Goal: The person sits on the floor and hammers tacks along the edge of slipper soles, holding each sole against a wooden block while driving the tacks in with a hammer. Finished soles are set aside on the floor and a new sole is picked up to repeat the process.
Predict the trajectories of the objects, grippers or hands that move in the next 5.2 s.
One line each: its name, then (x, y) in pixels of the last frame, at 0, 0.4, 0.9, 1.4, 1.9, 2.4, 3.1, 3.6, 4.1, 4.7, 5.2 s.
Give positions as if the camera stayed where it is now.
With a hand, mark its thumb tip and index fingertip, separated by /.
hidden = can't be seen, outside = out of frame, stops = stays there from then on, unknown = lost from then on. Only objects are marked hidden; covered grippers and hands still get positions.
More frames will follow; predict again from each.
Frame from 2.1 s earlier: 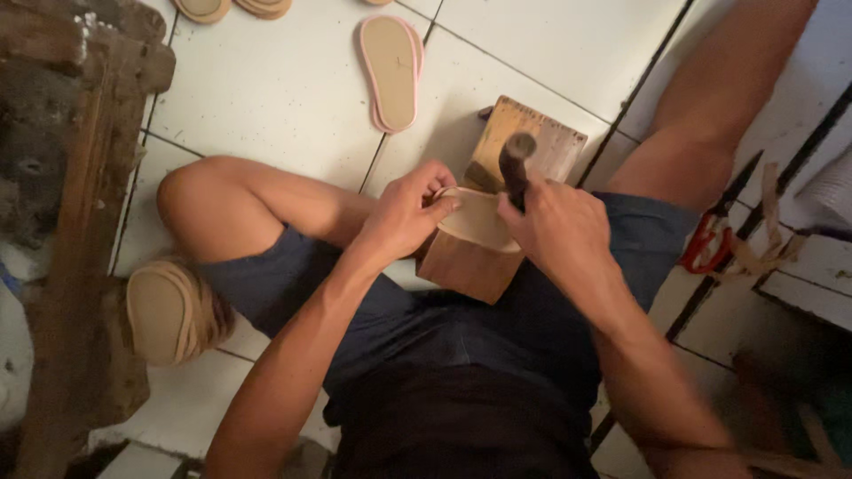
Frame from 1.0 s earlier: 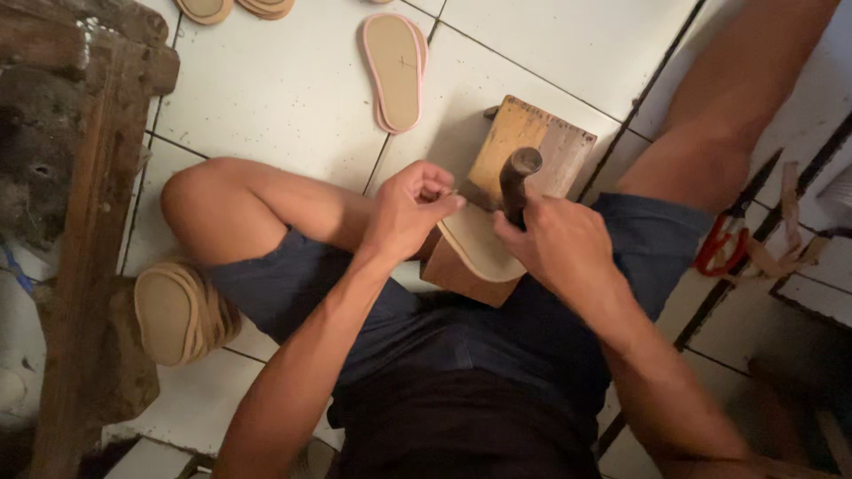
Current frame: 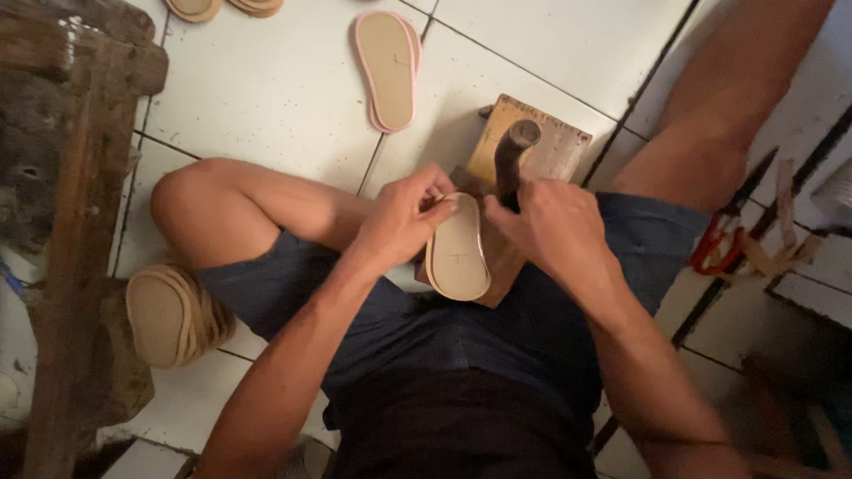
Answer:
dark-handled hammer: (509, 165) (513, 160) (509, 169) (507, 180) (510, 189) (506, 183) (501, 199) (503, 206) (505, 197) (503, 178) (503, 195)
pink-edged tan slipper sole: (458, 247) (446, 247) (440, 248) (437, 243) (441, 240) (447, 233) (458, 230) (465, 228) stops
right hand: (490, 205)/(520, 203) (488, 202)/(525, 205) (486, 204)/(520, 207) (489, 212)/(519, 204) (496, 216)/(525, 205) (498, 204)/(524, 195) (487, 210)/(500, 198) (492, 223)/(497, 204) (493, 216)/(508, 204) (484, 203)/(514, 198) (485, 216)/(518, 219)

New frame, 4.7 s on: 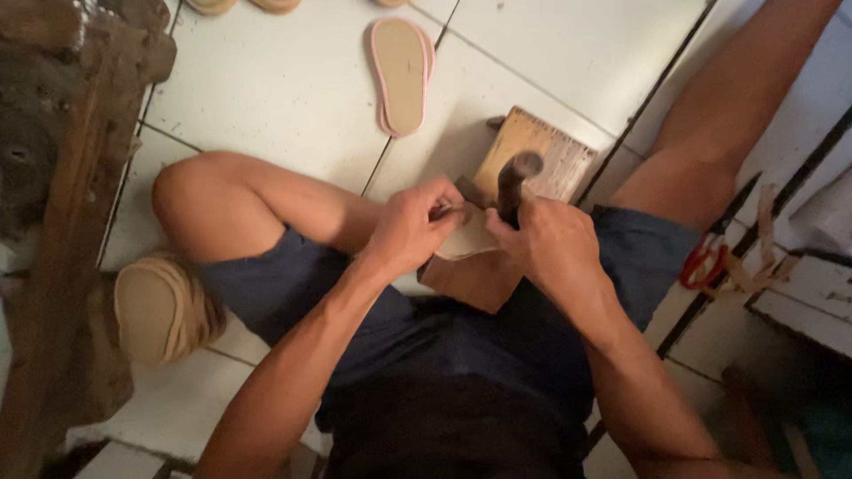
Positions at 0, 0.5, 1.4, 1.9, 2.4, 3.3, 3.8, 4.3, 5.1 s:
dark-handled hammer: (510, 189) (509, 206) (511, 210) (515, 203) (514, 187) (516, 179) (517, 190) (515, 202) (505, 216)
pink-edged tan slipper sole: (471, 233) (471, 238) (476, 255) (471, 255) (468, 256) (452, 255) (443, 248) (441, 245) (451, 241)
right hand: (491, 212)/(520, 209) (491, 225)/(522, 230) (497, 232)/(525, 227) (500, 228)/(525, 222) (495, 218)/(528, 216) (492, 215)/(526, 223) (497, 218)/(524, 221) (496, 223)/(528, 219) (495, 231)/(521, 220)

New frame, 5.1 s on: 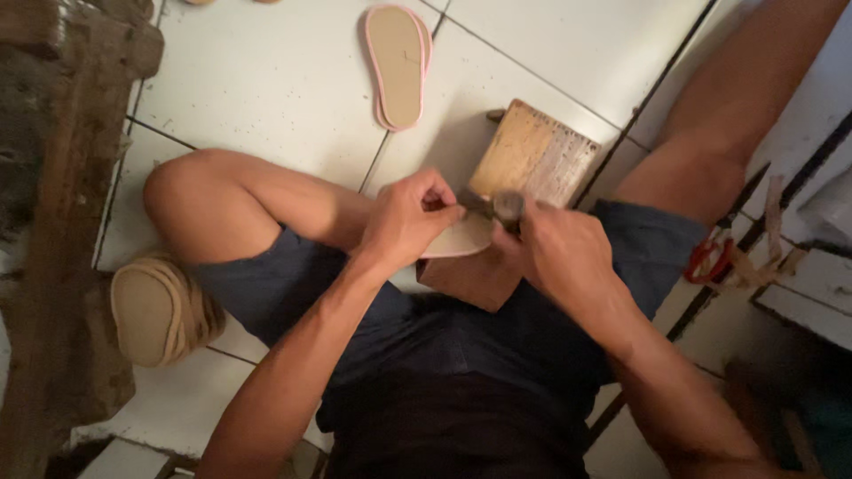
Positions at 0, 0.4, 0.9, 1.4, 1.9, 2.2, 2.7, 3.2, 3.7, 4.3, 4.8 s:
dark-handled hammer: (505, 210) (504, 220) (555, 255) (548, 221) (511, 225) (552, 219) (527, 280) (544, 258) (553, 274) (505, 281) (516, 269)
pink-edged tan slipper sole: (450, 236) (453, 232) (459, 231) (460, 230) (459, 234) (465, 229) (464, 226) (448, 201) (443, 204) (444, 201) (392, 59)
left hand: (459, 211)/(446, 203) (454, 219)/(437, 212) (452, 236)/(456, 211) (458, 229)/(452, 190) (458, 228)/(457, 194) (458, 229)/(448, 201) (453, 224)/(445, 193) (446, 212)/(430, 200) (441, 217)/(426, 204) (443, 214)/(431, 196) (398, 71)/(326, 21)
right hand: (495, 226)/(521, 214) (489, 236)/(510, 228) (560, 282)/(558, 252) (530, 234)/(536, 192) (503, 238)/(504, 199) (535, 233)/(537, 195) (513, 297)/(514, 260) (524, 267)/(530, 225) (531, 283)/(533, 251) (494, 296)/(498, 253) (514, 297)/(522, 243)

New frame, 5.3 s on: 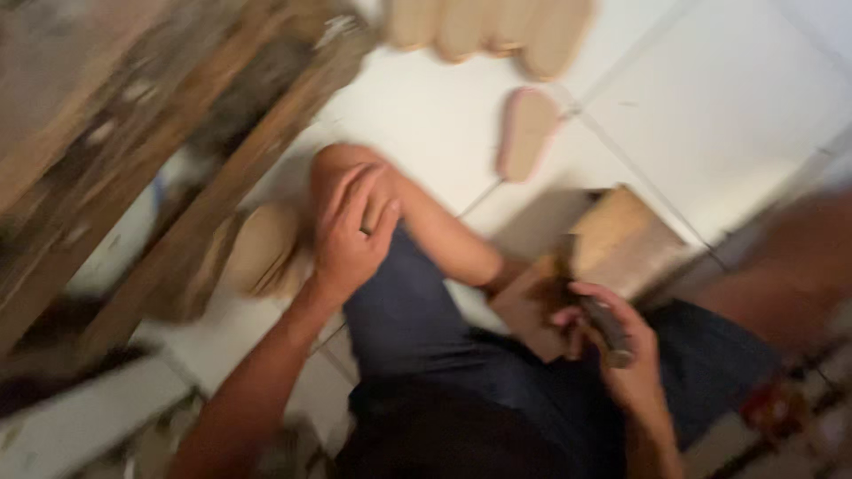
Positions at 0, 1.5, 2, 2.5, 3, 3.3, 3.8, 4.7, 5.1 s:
dark-handled hammer: (596, 317) (653, 320) (620, 296) (578, 182) (591, 242) (590, 275) (601, 258) stops
pink-edged tan slipper sole: (261, 250) (524, 252) (553, 259) (566, 267) (561, 275) (573, 271) (564, 280) (550, 301) (547, 307)
left hand: (394, 201)/(379, 167) (506, 260)/(517, 233) (544, 257)/(567, 234) (558, 254)/(557, 240) (547, 262)/(545, 247) (544, 264)/(539, 244) (541, 267)/(537, 253) stops
right hand: (586, 315)/(575, 285) (619, 309)/(614, 290) (587, 304)/(608, 308) (585, 225)/(610, 227) (583, 267)/(612, 279) (578, 280)/(604, 290) (580, 278)/(607, 282) (573, 280)/(602, 297) (572, 280)/(601, 290)

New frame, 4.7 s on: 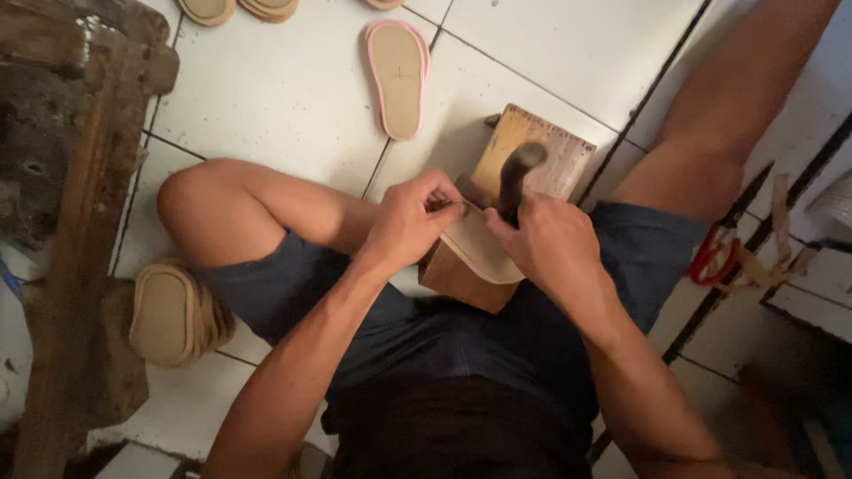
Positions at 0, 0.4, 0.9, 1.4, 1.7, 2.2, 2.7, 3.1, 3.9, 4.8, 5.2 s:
dark-handled hammer: (513, 182) (510, 187) (509, 200) (518, 192) (513, 203) (518, 192) (509, 175) (503, 173) (500, 173) (504, 185) (514, 179)
pink-edged tan slipper sole: (479, 245) (478, 253) (471, 256) (451, 258) (444, 259) (437, 254) (441, 248) (446, 242) (461, 235) (466, 233) (474, 231)
right hand: (493, 217)/(527, 223) (491, 219)/(523, 217) (494, 221)/(524, 214) (493, 223)/(526, 222) (492, 222)/(524, 221) (495, 220)/(522, 213) (490, 213)/(520, 212) (491, 212)/(513, 201) (491, 202)/(520, 193) (490, 210)/(519, 210) (492, 210)/(521, 209)

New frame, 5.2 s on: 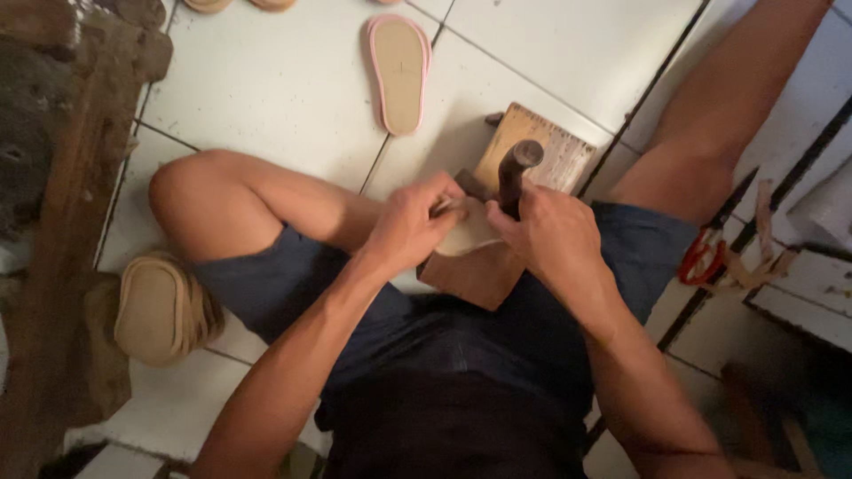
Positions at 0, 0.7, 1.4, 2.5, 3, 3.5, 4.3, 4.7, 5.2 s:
dark-handled hammer: (511, 178) (515, 194) (510, 205) (509, 195) (516, 196) (517, 188) (510, 196) (509, 201) (563, 264)
pink-edged tan slipper sole: (470, 229) (476, 231) (476, 248) (459, 253) (447, 253) (442, 243) (449, 235) (451, 237) (460, 228)
left hand: (463, 212)/(457, 198) (455, 221)/(449, 206) (454, 211)/(446, 192) (461, 206)/(450, 197) (459, 204)/(451, 187) (459, 216)/(451, 200) (454, 220)/(449, 206) (453, 230)/(446, 206) (457, 227)/(463, 179)
right hand: (489, 208)/(517, 208) (495, 218)/(523, 211) (495, 220)/(526, 224) (490, 215)/(520, 214) (496, 221)/(523, 220) (497, 218)/(524, 213) (497, 220)/(526, 217) (500, 223)/(532, 223) (525, 259)/(535, 231)

